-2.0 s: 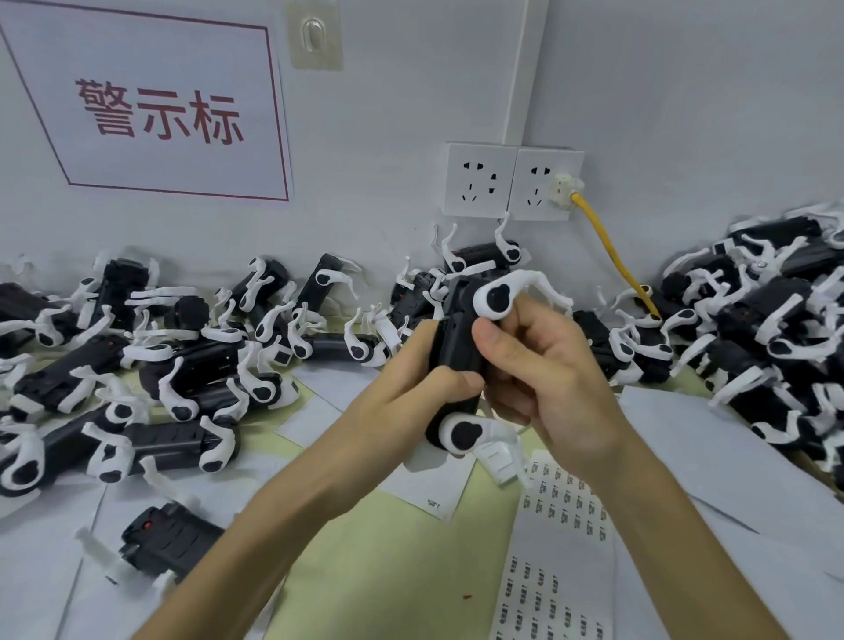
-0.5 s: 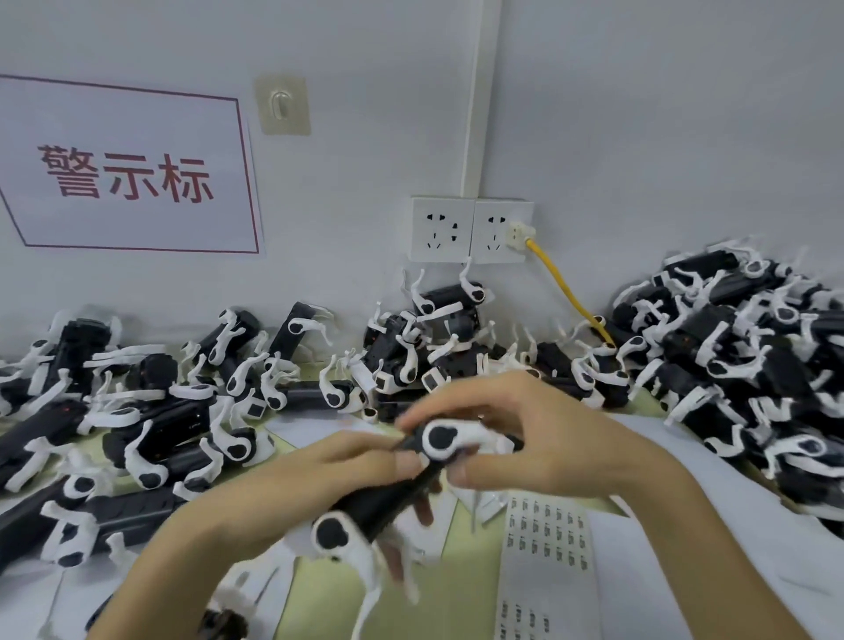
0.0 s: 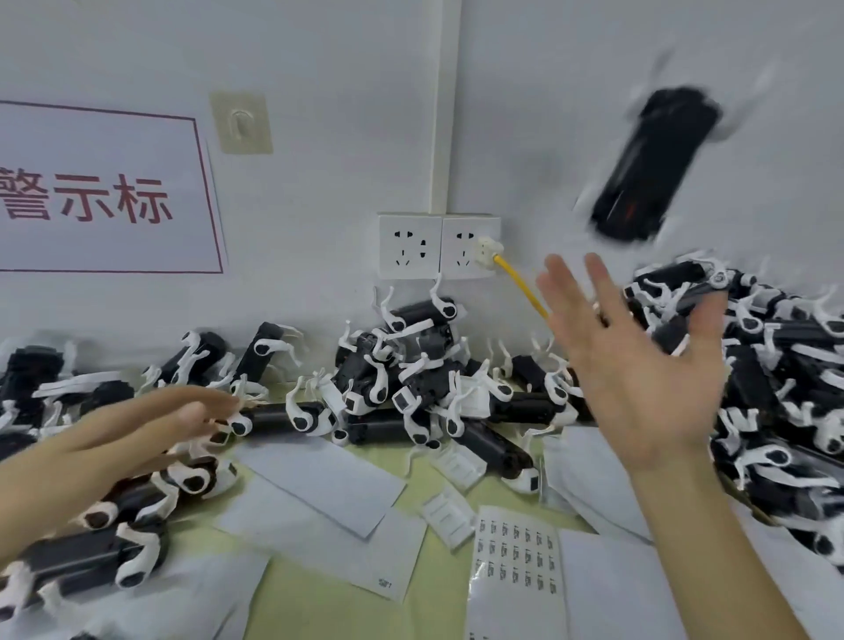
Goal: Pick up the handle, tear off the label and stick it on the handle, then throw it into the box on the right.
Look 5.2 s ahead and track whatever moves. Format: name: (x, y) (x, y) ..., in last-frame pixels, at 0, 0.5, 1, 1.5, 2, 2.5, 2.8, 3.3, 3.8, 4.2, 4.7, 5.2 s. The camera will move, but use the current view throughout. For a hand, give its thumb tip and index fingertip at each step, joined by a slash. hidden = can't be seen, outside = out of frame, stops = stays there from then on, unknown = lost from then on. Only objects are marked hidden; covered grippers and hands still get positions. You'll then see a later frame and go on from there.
black and white robot dog toy: (108, 467) (108, 467) (141, 463) (120, 470) (53, 482) outside (70, 484) (283, 484) (359, 539) (318, 500) (341, 565) (304, 544)
sheet of printed labels: (517, 575) (517, 575) (517, 575) (517, 575) (517, 575) (517, 575) (517, 575) (517, 575) (517, 575) (517, 575) outside (431, 574)
white paper sheet: (617, 590) (617, 590) (617, 590) (617, 590) (617, 590) (617, 590) (617, 590) (617, 590) (617, 590) (617, 590) (535, 639) (539, 617)
right hand: (633, 284)/(571, 302) (584, 312)/(547, 301) (545, 329)/(527, 330) (544, 354)/(488, 347) unknown

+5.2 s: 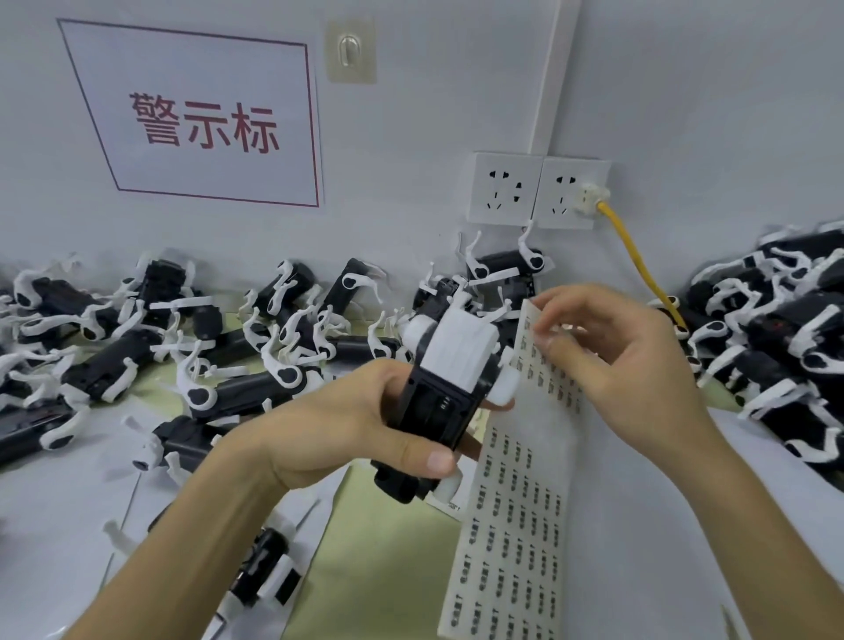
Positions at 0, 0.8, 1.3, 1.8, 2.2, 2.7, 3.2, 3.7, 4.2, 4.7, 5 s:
black and white robot dog toy: (438, 402) (440, 386) (442, 398) (440, 394) (440, 395) (422, 372) (404, 348) (402, 351) (416, 356) (456, 378) (446, 359)
sheet of printed labels: (518, 488) (507, 493) (493, 515) (492, 502) (483, 500) (452, 536) stops
white paper sheet: (640, 541) (586, 515) (602, 527) (611, 529) (600, 527) (605, 549) stops
left hand: (455, 477)/(456, 447) (466, 455)/(472, 398) (489, 464)/(468, 421) (491, 449)/(504, 383) (483, 458)/(493, 392) unknown
right hand: (534, 338)/(536, 332) (505, 346)/(509, 331) (534, 362)/(524, 367) (538, 349)/(530, 347) (547, 325)/(549, 330) (532, 328)/(542, 294) (518, 330)/(520, 318) (503, 346)/(501, 319) (517, 322)/(517, 319) (520, 318)/(516, 323) (505, 327)/(514, 343)

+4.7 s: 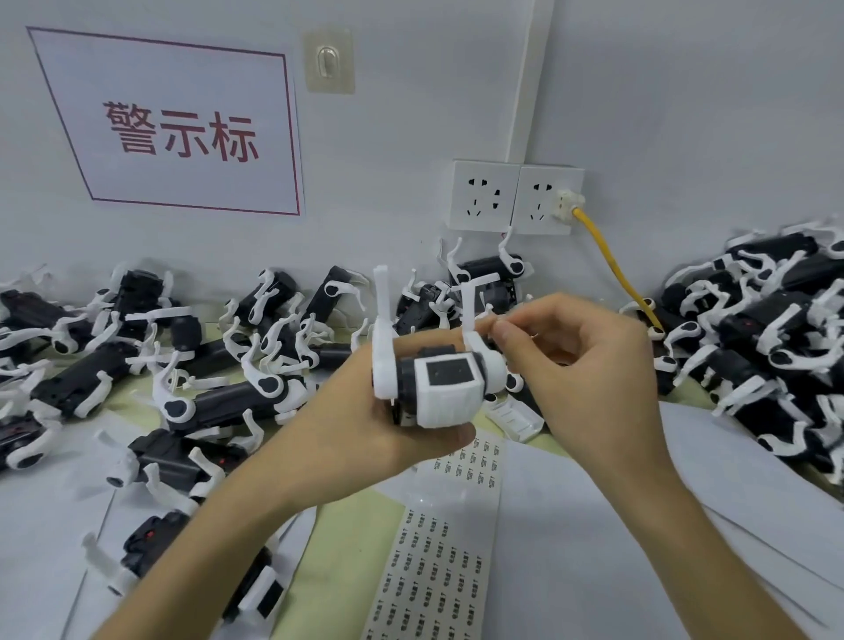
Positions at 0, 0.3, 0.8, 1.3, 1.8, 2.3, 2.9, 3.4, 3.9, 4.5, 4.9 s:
black and white robot dog toy: (435, 383) (425, 364) (404, 320) (496, 319) (441, 361) (438, 364) (438, 355) (439, 352) (437, 353) (445, 358) (430, 363)
left hand: (474, 432)/(504, 379) (463, 412)/(484, 340) (363, 287)/(435, 286) (425, 331)/(456, 340) (469, 385)/(465, 370) (472, 387)/(464, 347) (470, 371)/(456, 342) (475, 370)/(457, 340) (473, 371)/(454, 348) (475, 373)/(475, 341) (455, 330)/(454, 389)
right hand: (499, 323)/(495, 327) (484, 331)/(492, 347) (426, 404)/(472, 273) (501, 347)/(553, 246) (511, 306)/(514, 267) (467, 346)/(466, 347) (467, 341)/(457, 343) (468, 337)/(458, 340) (465, 336)/(458, 346) (465, 335)/(461, 360) (454, 350)/(456, 375)

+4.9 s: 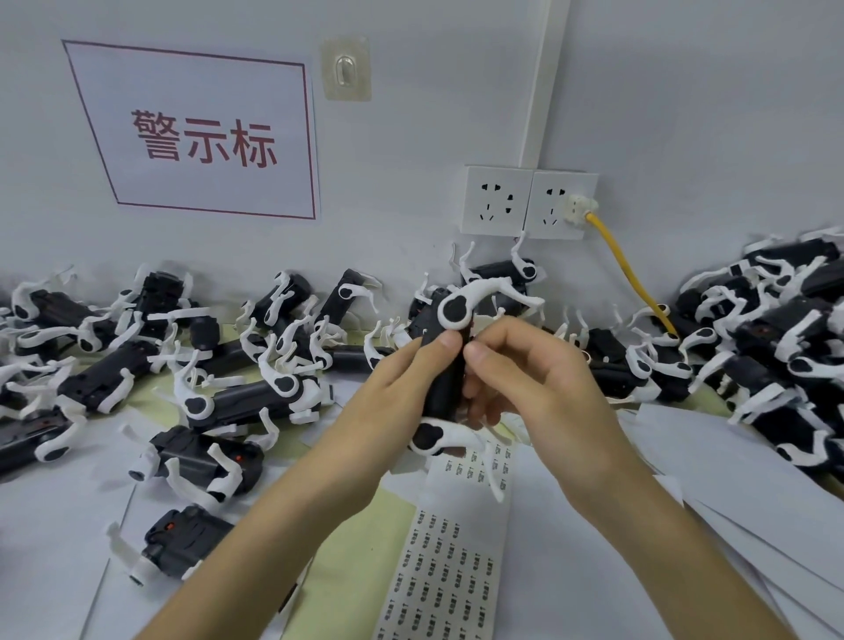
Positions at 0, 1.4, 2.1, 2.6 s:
black and white robot dog toy: (443, 363) (756, 165) hidden hidden
black and white robot dog toy: (245, 400) hidden (232, 370) (220, 326)
left hand: (468, 331)/(467, 389) (382, 322)/(404, 332) (261, 404)/(224, 330) (248, 337)/(217, 310)
right hand: (468, 351)/(469, 376) (746, 275)/(685, 275) (651, 309)/(628, 309) (603, 319)/(579, 322)

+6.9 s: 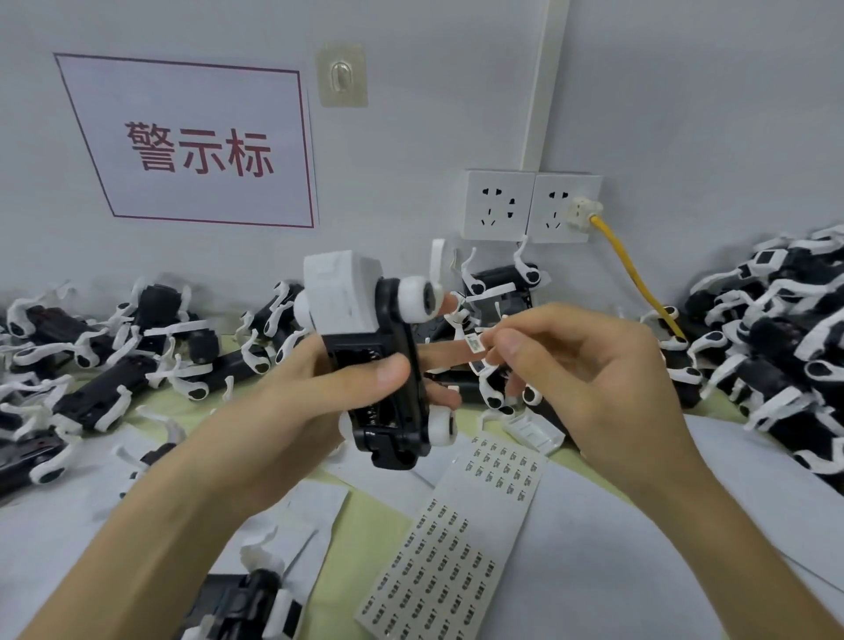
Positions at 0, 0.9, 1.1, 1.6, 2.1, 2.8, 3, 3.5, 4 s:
black and white robot dog toy: (378, 369) (407, 396) (405, 395) (382, 336) (456, 333) (420, 369) (394, 352) (428, 376) (432, 378)
small white label sticker: (475, 343) hidden hidden hidden hidden hidden hidden (459, 362) (461, 358)
left hand: (417, 432)/(433, 359) (434, 464)/(428, 358) (438, 458)/(431, 355) (374, 293)/(426, 285) (432, 371)/(477, 414) (442, 386)/(454, 390) (405, 354)/(430, 356) (458, 409)/(429, 330) (486, 425)/(420, 323)
right hand: (501, 337)/(486, 341) (481, 358)/(482, 355) (485, 356)/(485, 354) (408, 439)/(454, 290) (487, 350)/(556, 252) (505, 335)/(512, 276) (536, 327)/(506, 322) (466, 355)/(462, 366) (466, 351)/(460, 355)

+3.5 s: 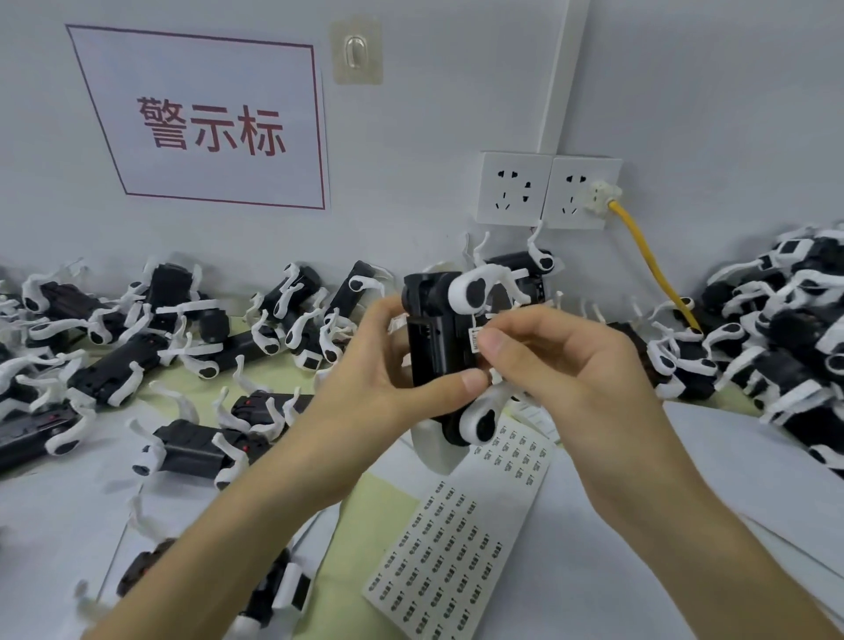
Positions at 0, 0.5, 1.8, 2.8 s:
left hand: (472, 390)/(443, 311) (501, 405)/(435, 303) (504, 408)/(434, 307) (487, 398)/(453, 317)

